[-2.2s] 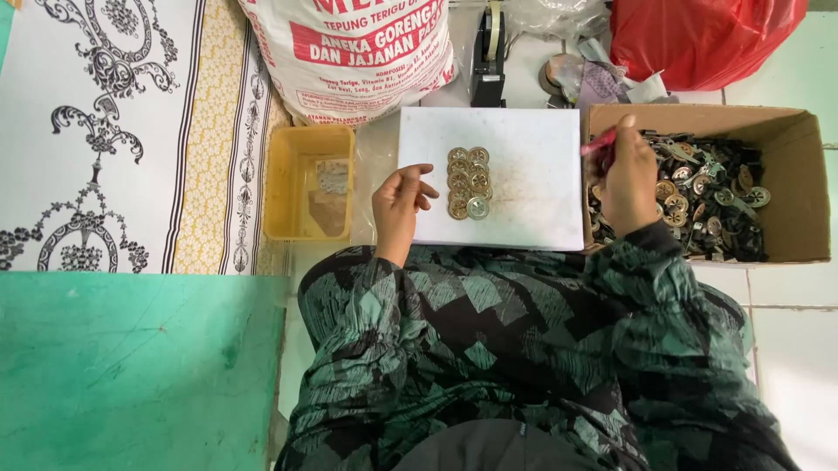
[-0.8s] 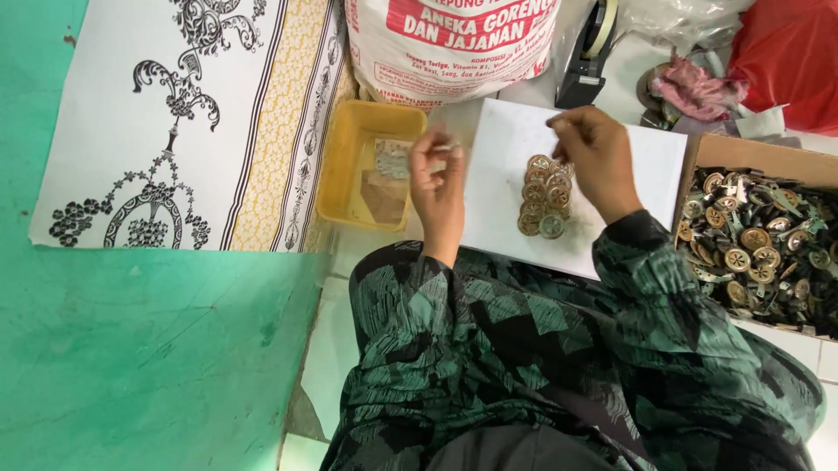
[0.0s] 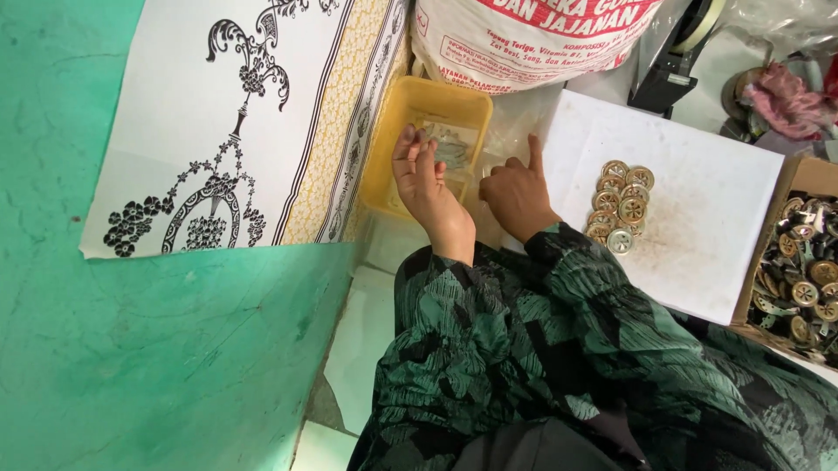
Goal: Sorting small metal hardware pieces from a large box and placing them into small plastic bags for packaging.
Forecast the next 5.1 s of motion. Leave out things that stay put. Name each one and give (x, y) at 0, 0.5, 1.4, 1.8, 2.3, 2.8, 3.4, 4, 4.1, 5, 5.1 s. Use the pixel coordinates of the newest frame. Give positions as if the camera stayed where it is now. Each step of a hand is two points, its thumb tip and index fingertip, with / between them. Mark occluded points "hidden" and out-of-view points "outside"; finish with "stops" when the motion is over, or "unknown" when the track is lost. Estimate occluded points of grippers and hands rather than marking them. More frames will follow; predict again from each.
long clear plastic bag: (508, 147) (531, 165) (644, 297) (658, 311) (644, 311) (648, 372) (699, 406) (678, 264) (630, 222) (515, 219) (517, 220)
left hand: (426, 145)/(412, 132) (482, 134)/(472, 115) (589, 261)/(576, 254) (574, 265)/(576, 260) (570, 257)/(573, 260) (646, 358)/(638, 362) (675, 401)/(667, 384) (722, 357)/(720, 335) (680, 297)/(687, 284) (575, 216)/(573, 204) (576, 217)/(572, 207)
right hand: (494, 195)/(491, 194) (551, 161)/(536, 139) (831, 344)/(709, 289) (749, 330)/(729, 327) (730, 334)/(709, 338) (632, 396)/(675, 374) (745, 401)/(726, 396) (717, 300)/(717, 284) (694, 262)/(694, 250) (597, 256)/(610, 235) (599, 259)/(617, 239)

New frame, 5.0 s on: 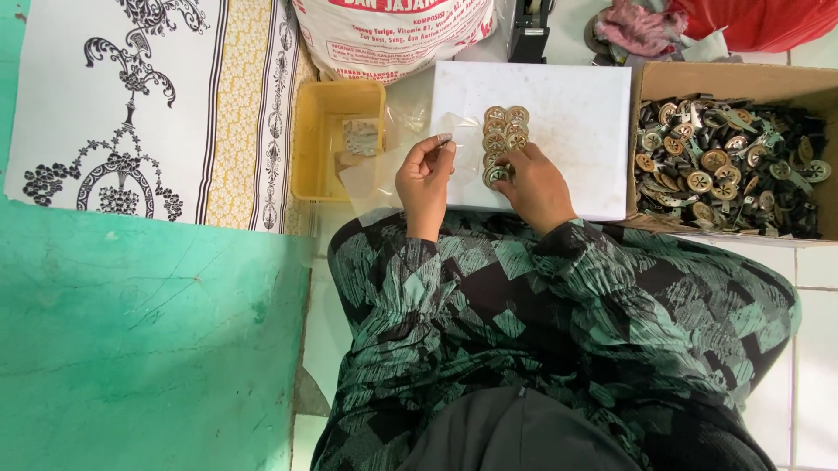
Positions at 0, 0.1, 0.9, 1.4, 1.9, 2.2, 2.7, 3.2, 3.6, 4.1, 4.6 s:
long clear plastic bag: (403, 162) (407, 163) (407, 173) (442, 137) (459, 113) (480, 116) (492, 118) (481, 147) (489, 130) (480, 123) (476, 118)
round metal pieces, silver and brass: (498, 174) (500, 178) (476, 158) hidden hidden hidden hidden hidden hidden hidden hidden
round brass metal pieces: (516, 137) (516, 137) (516, 137) (516, 137) (516, 137) (521, 149) (537, 157) (487, 118) hidden hidden hidden
round brass metal pieces: (495, 148) (495, 148) (495, 148) (495, 148) (495, 148) (495, 148) (495, 148) (495, 148) (495, 148) (495, 148) (509, 158)
left hand: (449, 146)/(448, 138) (452, 147)/(449, 141) (464, 156)/(468, 149) (420, 128)/(425, 120) (434, 92)/(436, 84) (458, 100)/(458, 91) (469, 99)/(471, 91) (479, 100)/(489, 89) (459, 96)/(468, 86) (456, 96)/(460, 86) (447, 92)/(451, 81)
right hand: (497, 186)/(502, 164) (498, 187)/(506, 164) (477, 166)/(480, 154) (554, 131)/(549, 120) (513, 155)/(520, 127) (521, 167)/(526, 140) (533, 170)/(537, 151) (505, 110)/(499, 111) (518, 102)/(518, 104) (542, 127)/(540, 109) (520, 167)/(526, 148)

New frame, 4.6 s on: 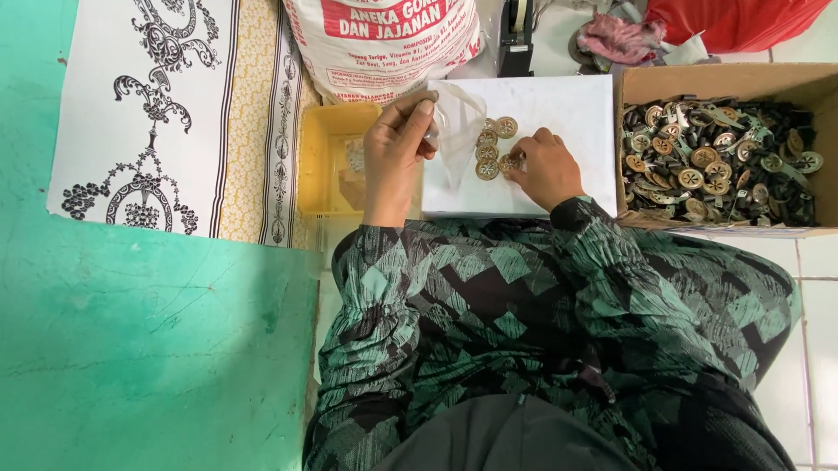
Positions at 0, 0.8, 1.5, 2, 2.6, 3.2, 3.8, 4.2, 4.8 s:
long clear plastic bag: (457, 128) (452, 128) (455, 128) (454, 150) (483, 119) (509, 123) (442, 165) (443, 164) (444, 141)
round brass metal pieces: (500, 166) (491, 168) (497, 145) (443, 136) hidden hidden hidden hidden hidden
left hand: (428, 107)/(433, 97) (421, 106)/(429, 94) (425, 106)/(434, 99) (430, 109)/(440, 100) (473, 198)/(460, 150) (443, 170)/(435, 154) (401, 133)/(408, 106) (423, 129)/(425, 105) (413, 130)/(412, 115)
right hand: (511, 174)/(516, 156) (492, 171)/(491, 154) (500, 146)/(500, 138) (448, 128)/(448, 115) (484, 64)/(498, 73) (546, 57)/(572, 57) (434, 155)/(425, 148) (435, 155)/(429, 149) (491, 156)/(483, 136)

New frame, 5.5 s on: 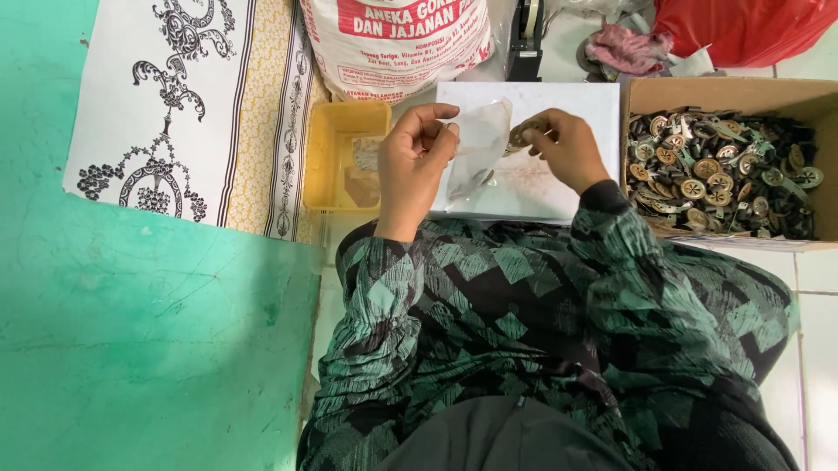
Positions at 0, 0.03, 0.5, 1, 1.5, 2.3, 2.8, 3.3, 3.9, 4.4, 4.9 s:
long clear plastic bag: (477, 152) (478, 152) (473, 165) (464, 158) (515, 123) (530, 147) (513, 151) (469, 173) (474, 160) (501, 149) (505, 157)
round brass metal pieces: (517, 136) (531, 125) (485, 126) hidden hidden hidden hidden hidden hidden hidden hidden
round brass metal pieces: (508, 148) (508, 148) (508, 148) (508, 148) (508, 148) (508, 148) (508, 148) hidden hidden (523, 166) (562, 139)
left hand: (450, 129)/(454, 114) (452, 128)/(456, 113) (456, 126)/(468, 110) (443, 123)/(444, 97) (467, 182)/(483, 158) (470, 192)/(462, 157) (471, 182)/(456, 160) (478, 143)/(483, 96) (477, 136)/(484, 141) (505, 133)/(514, 139) (513, 136)/(522, 144)
right hand: (528, 132)/(526, 127) (534, 123)/(531, 120) (489, 124)/(492, 119) (476, 150)/(484, 144) (566, 33)/(569, 54) (595, 85)/(594, 91) (555, 92)/(546, 92) (476, 141)/(472, 130) (521, 149)/(503, 132) (522, 172)/(524, 159) (552, 149)/(554, 130)

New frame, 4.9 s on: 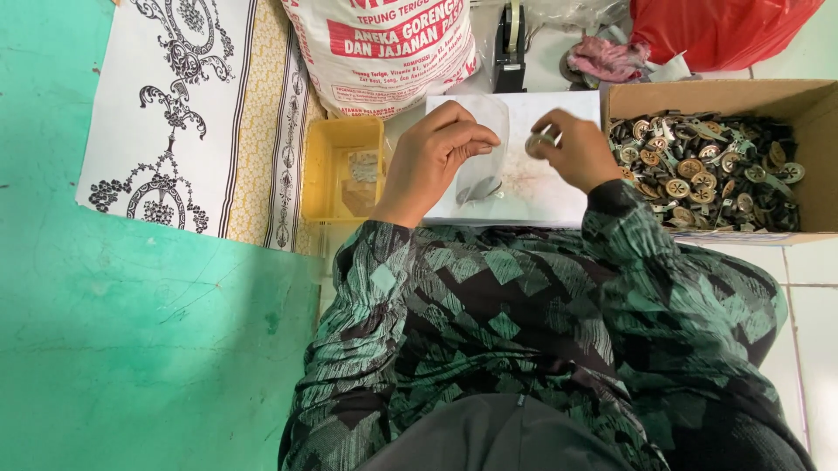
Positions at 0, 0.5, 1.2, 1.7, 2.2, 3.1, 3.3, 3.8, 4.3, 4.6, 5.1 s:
long clear plastic bag: (484, 157) (475, 169) (471, 158) (511, 129) (536, 134) (517, 150) (503, 161) (458, 145) (480, 169) (478, 166) (498, 153)
round brass metal pieces: (541, 140) (490, 113) hidden hidden hidden hidden hidden hidden hidden hidden hidden
left hand: (491, 138)/(499, 144) (477, 148)/(489, 147) (466, 150)/(442, 108) (466, 185)/(484, 161) (490, 200)/(480, 176) (494, 187)/(484, 166) (509, 172)/(504, 160) (480, 158)/(481, 156) (435, 157)/(440, 152) (435, 156)/(441, 152) (488, 126)/(453, 98)
right hand: (536, 152)/(537, 133) (489, 115)/(480, 97) (479, 131)/(484, 135) (556, 55)/(549, 55) (612, 61)/(612, 61) (518, 70)/(516, 71) (489, 93)/(492, 93) (491, 212)/(502, 165) (546, 167)/(547, 176) (546, 160)/(545, 174) (537, 200)/(557, 202)

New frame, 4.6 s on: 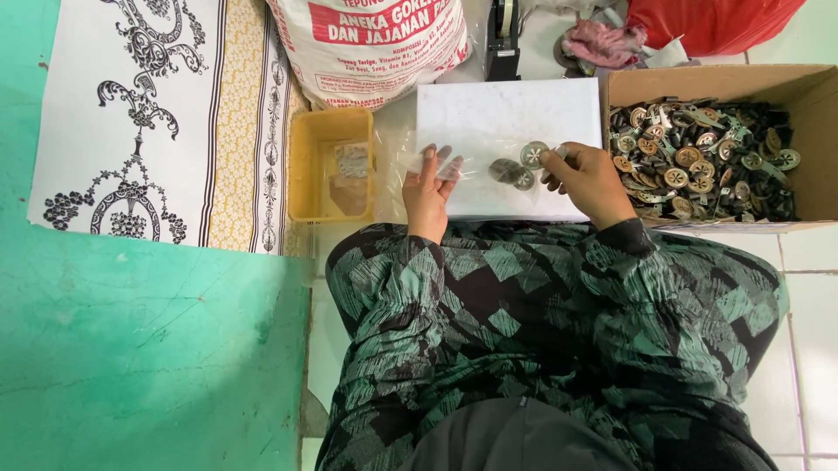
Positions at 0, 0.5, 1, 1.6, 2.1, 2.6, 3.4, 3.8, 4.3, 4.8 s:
long clear plastic bag: (474, 162) (494, 148) (511, 149) (529, 138) (532, 144) (516, 130) (511, 139) stops
left hand: (429, 152)/(435, 147) (486, 121)/(447, 90) (490, 173)/(482, 175) (489, 176)/(485, 162) (500, 175)/(493, 177) (527, 227)/(526, 179) (524, 247)/(530, 180) (535, 242)/(532, 169) (541, 236)/(532, 164) (542, 214)/(540, 160)
right hand: (545, 155)/(544, 170) (535, 195)/(554, 197) (541, 210)/(551, 196) (509, 201)/(509, 184) (536, 185)/(554, 176) (508, 188)/(498, 150) (499, 103)/(497, 70) (487, 81)/(495, 82) (492, 58)/(487, 46) (503, 126)/(507, 85)

